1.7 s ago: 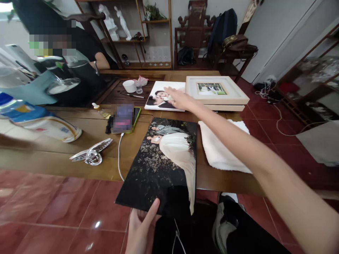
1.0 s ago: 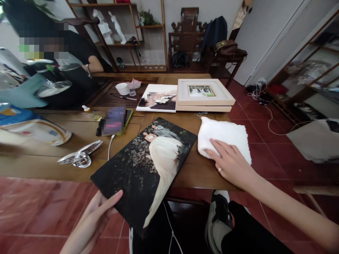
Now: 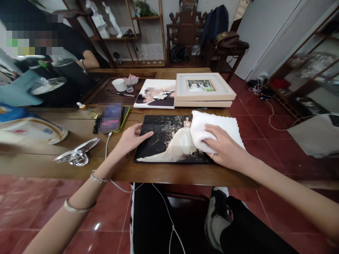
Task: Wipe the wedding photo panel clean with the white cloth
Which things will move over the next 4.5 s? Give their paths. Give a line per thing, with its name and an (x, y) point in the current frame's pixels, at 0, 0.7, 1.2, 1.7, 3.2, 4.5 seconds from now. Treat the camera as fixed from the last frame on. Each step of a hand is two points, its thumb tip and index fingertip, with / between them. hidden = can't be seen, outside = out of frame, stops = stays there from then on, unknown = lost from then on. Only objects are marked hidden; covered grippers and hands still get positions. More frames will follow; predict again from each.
white cloth: (215, 132) (215, 130) (211, 123) (210, 123) (208, 141) (207, 132)
left hand: (154, 132)/(147, 125) (150, 133)/(142, 126) (158, 142)/(157, 130) stops
right hand: (211, 149)/(200, 143) (210, 147)/(200, 142) (203, 136)/(194, 129) (203, 138)/(193, 131) (205, 161)/(194, 159) (202, 150)/(193, 148)

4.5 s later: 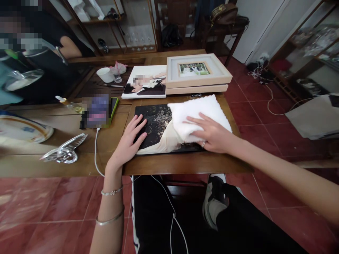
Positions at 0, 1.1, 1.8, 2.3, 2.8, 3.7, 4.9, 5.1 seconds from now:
white cloth: (200, 119) (192, 135) (194, 123) (182, 129) (196, 103) (183, 118) (179, 113) (180, 101)
right hand: (197, 139)/(187, 137) (188, 157)/(179, 157) (188, 145)/(179, 142) (179, 153)/(170, 150) (188, 118)/(179, 113) (180, 137)/(170, 134) (174, 134)/(164, 129) (173, 117)/(165, 113)

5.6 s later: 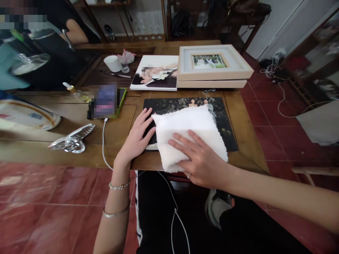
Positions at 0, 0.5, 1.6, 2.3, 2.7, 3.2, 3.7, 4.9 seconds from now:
white cloth: (190, 137) (193, 99) (188, 114) (192, 98) (186, 137) (186, 102) (192, 124) (195, 142)
right hand: (182, 165)/(176, 164) (182, 117)/(174, 110) (178, 136)/(168, 130) (180, 115)/(173, 108) (172, 162)/(170, 159) (175, 121)/(167, 114) (179, 149)/(172, 143) (181, 168)/(181, 167)

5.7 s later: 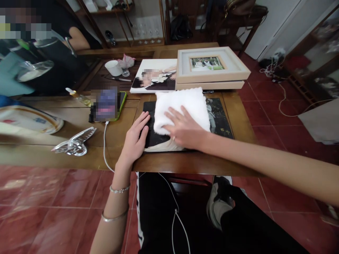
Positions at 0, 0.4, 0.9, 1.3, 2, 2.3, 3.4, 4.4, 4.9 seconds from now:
white cloth: (181, 111) (181, 136) (171, 97) (164, 99) (167, 120) (183, 133) (216, 109) (222, 101) (221, 141)
left hand: (149, 126)/(153, 115) (151, 127)/(155, 117) (152, 127)/(154, 116) (151, 127)/(154, 117) (141, 120)/(147, 106) (151, 122)/(153, 110) (160, 127)/(159, 114) stops
right hand: (170, 133)/(162, 127) (170, 163)/(163, 158) (156, 109)/(153, 109) (153, 112)/(150, 113) (157, 145)/(148, 140) (179, 159)/(172, 157) (207, 128)/(198, 125) (214, 118)/(207, 117) (218, 166)/(217, 173)

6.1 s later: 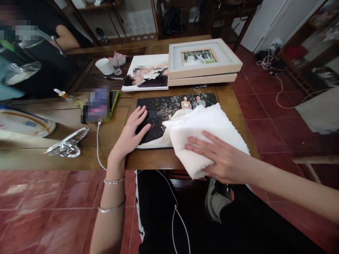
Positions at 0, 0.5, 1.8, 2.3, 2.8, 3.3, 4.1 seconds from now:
white cloth: (207, 138) (208, 88) (199, 101) (193, 128) (193, 91) (187, 140) (188, 95)
right hand: (202, 166)/(201, 169) (201, 106)/(193, 105) (189, 122)/(181, 119) (188, 155)/(179, 152) (180, 108)/(176, 107) (176, 170)/(175, 168) (176, 114)/(172, 111)

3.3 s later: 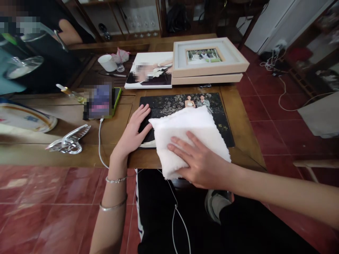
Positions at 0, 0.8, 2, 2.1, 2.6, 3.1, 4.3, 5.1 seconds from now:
white cloth: (191, 140) (193, 94) (192, 92) (192, 103) (186, 127) (186, 90) (179, 98) (198, 96)
right hand: (178, 170)/(177, 168) (180, 113)/(175, 110) (179, 112)/(174, 108) (180, 125)/(173, 120) (178, 154)/(171, 152) (173, 108)/(169, 106) (166, 118)/(159, 114) (184, 114)/(177, 109)

